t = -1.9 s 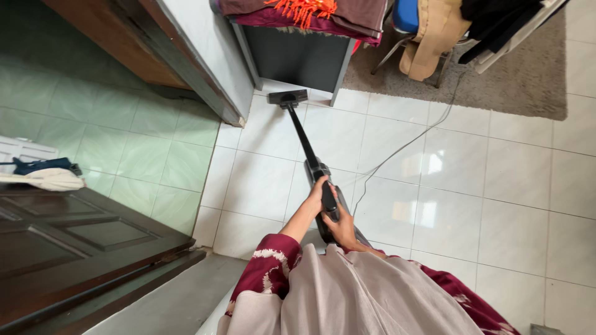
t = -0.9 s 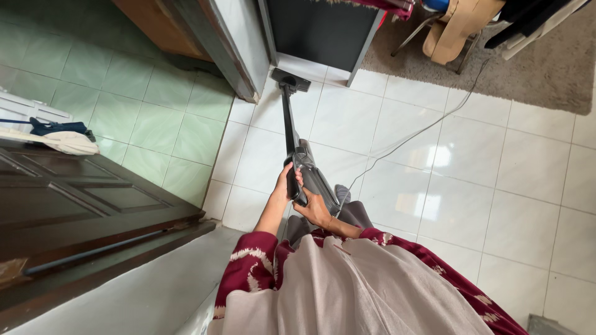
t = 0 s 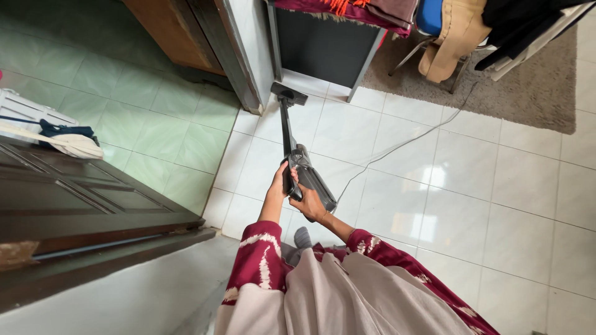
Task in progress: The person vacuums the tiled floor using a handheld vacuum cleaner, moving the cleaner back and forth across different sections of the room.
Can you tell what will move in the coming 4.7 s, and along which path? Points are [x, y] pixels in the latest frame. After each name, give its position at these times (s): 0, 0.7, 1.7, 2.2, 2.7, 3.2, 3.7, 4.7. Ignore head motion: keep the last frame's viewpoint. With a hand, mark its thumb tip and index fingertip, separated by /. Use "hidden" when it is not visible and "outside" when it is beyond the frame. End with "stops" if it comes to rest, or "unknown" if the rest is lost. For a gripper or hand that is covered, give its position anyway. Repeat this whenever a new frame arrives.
black corded stick vacuum cleaner: [291, 153] [282, 227] [254, 170] [235, 135] [247, 144] [280, 183] [280, 202] [254, 199]
left hand: [287, 156]/[295, 165] [277, 243]/[289, 244] [252, 172]/[263, 178] [237, 136]/[246, 142] [248, 147]/[259, 149] [288, 189]/[299, 186] [290, 202]/[301, 196] [258, 204]/[266, 196]
right hand: [291, 199]/[295, 191] [303, 295]/[299, 274] [273, 210]/[274, 199] [254, 170]/[257, 161] [279, 175]/[276, 168] [332, 201]/[323, 196] [338, 207]/[334, 202] [301, 209]/[287, 196]

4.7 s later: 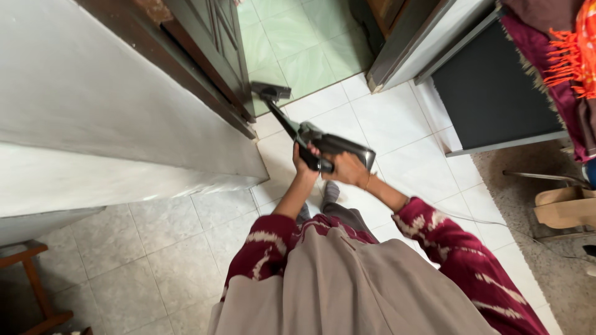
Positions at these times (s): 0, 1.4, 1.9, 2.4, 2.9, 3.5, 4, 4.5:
black corded stick vacuum cleaner: [298, 134] [302, 113] [295, 105] [287, 112] [283, 119] [284, 129] [299, 161] [316, 174]
left hand: [293, 141]/[306, 143] [297, 116]/[308, 125] [293, 120]/[304, 124] [295, 116]/[303, 121] [291, 123]/[299, 129] [293, 132]/[302, 139] [310, 173]/[318, 180] [319, 181]/[325, 192]
right hand: [323, 177]/[324, 158] [303, 152]/[308, 138] [306, 154]/[306, 143] [306, 153]/[309, 142] [304, 155]/[307, 146] [309, 166]/[310, 155] [335, 212]/[335, 199] [334, 228]/[338, 217]

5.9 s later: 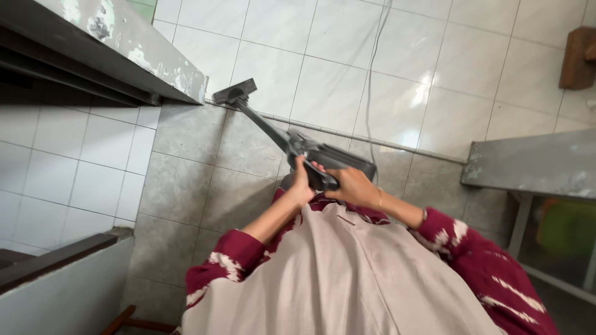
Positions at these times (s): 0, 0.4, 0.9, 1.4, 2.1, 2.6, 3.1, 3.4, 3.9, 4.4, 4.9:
black corded stick vacuum cleaner: [292, 145] [325, 175] [299, 148] [284, 88] [289, 13] outside outside outside outside [270, 63] [275, 157]
left hand: [298, 153]/[309, 161] [345, 182]/[350, 189] [320, 152]/[324, 160] [303, 89]/[308, 104] [304, 24]/[304, 41] outside outside/[297, 6] [279, 0]/[276, 10] outside/[276, 6] [286, 86]/[281, 91] [299, 188]/[296, 197]
right hand: [328, 194]/[325, 176] [363, 232]/[365, 213] [327, 196]/[333, 181] [294, 129]/[304, 119] [284, 60]/[296, 55] [282, 10]/[297, 0] [271, 20]/[282, 23] [248, 19]/[263, 17] [247, 15]/[254, 19] [257, 115]/[263, 117] [272, 222]/[278, 223]

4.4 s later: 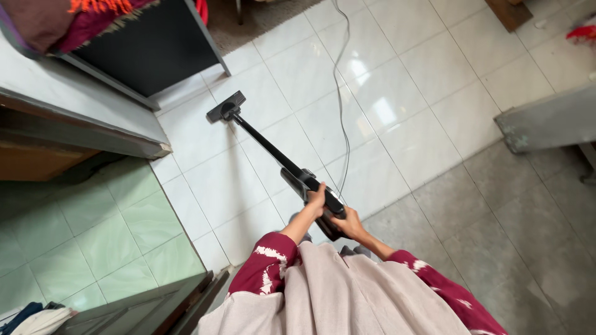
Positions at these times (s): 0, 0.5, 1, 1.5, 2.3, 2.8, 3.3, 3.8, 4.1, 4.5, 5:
black corded stick vacuum cleaner: [300, 174] [364, 230] [446, 267] [478, 283] [383, 234] [366, 174] [353, 113] [341, 83] [332, 102] [324, 91] [340, 115]
left hand: [324, 177]/[319, 184] [401, 235]/[401, 242] [497, 276]/[514, 288] [545, 295]/[563, 311] [419, 261]/[422, 275] [391, 191]/[394, 202] [370, 123]/[376, 134] [353, 92]/[360, 104] [343, 120]/[353, 129] [333, 101]/[343, 114] [364, 131]/[370, 145]
right hand: [331, 216]/[333, 213] [421, 277]/[421, 274] [539, 326]/[541, 321] outside [432, 302]/[434, 301] [395, 226]/[397, 228] [375, 155]/[381, 153] [362, 122]/[366, 119] [365, 143]/[363, 134] [346, 123]/[351, 118] [362, 156]/[368, 156]

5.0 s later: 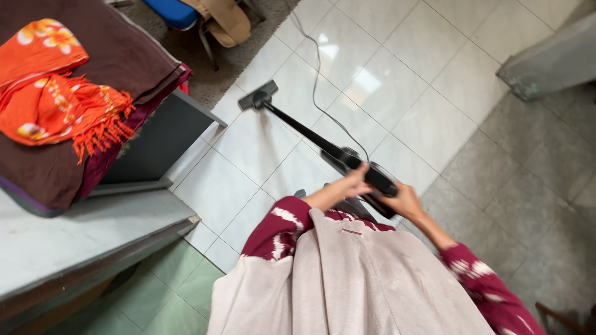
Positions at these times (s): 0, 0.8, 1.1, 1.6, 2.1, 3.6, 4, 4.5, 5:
black corded stick vacuum cleaner: [338, 154] [361, 169] [341, 123] [353, 128] [425, 192] [351, 102] [398, 154] [472, 229] [532, 260]
left hand: [368, 159]/[379, 169] [397, 180]/[406, 191] [366, 123]/[371, 133] [375, 131]/[381, 141] [471, 205]/[477, 216] [374, 107]/[375, 122] [434, 166]/[432, 179] [541, 259]/[547, 272] outside
right hand: [379, 195]/[384, 189] [410, 219]/[415, 210] [380, 158]/[384, 152] [385, 163]/[390, 161] [494, 243]/[498, 238] [377, 137]/[381, 135] [441, 198]/[446, 197] [570, 307]/[577, 310] outside

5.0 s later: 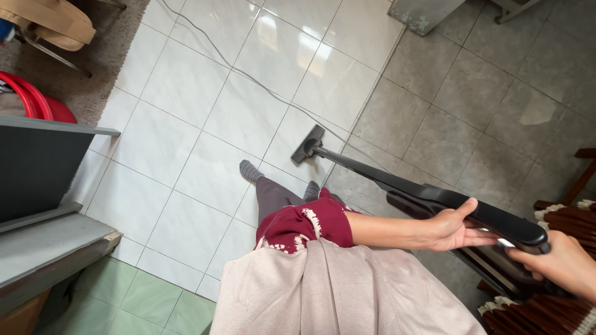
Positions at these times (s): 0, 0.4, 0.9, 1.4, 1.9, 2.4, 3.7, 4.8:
black corded stick vacuum cleaner: [410, 190] [420, 195] [370, 165] [374, 183] [389, 209] [349, 153] [224, 79] [241, 23]
left hand: [474, 199]/[494, 218] [485, 207]/[500, 229] [428, 193]/[430, 209] [436, 219]/[435, 239] [455, 269]/[447, 288] [409, 180]/[409, 195] [270, 70]/[273, 83] [295, 7]/[300, 22]
right hand: [511, 254]/[529, 259] [518, 261]/[528, 259] [432, 232]/[435, 240] [438, 257]/[442, 266] [449, 307]/[449, 311] [407, 212]/[408, 220] [278, 96]/[285, 99] [300, 36]/[302, 42]

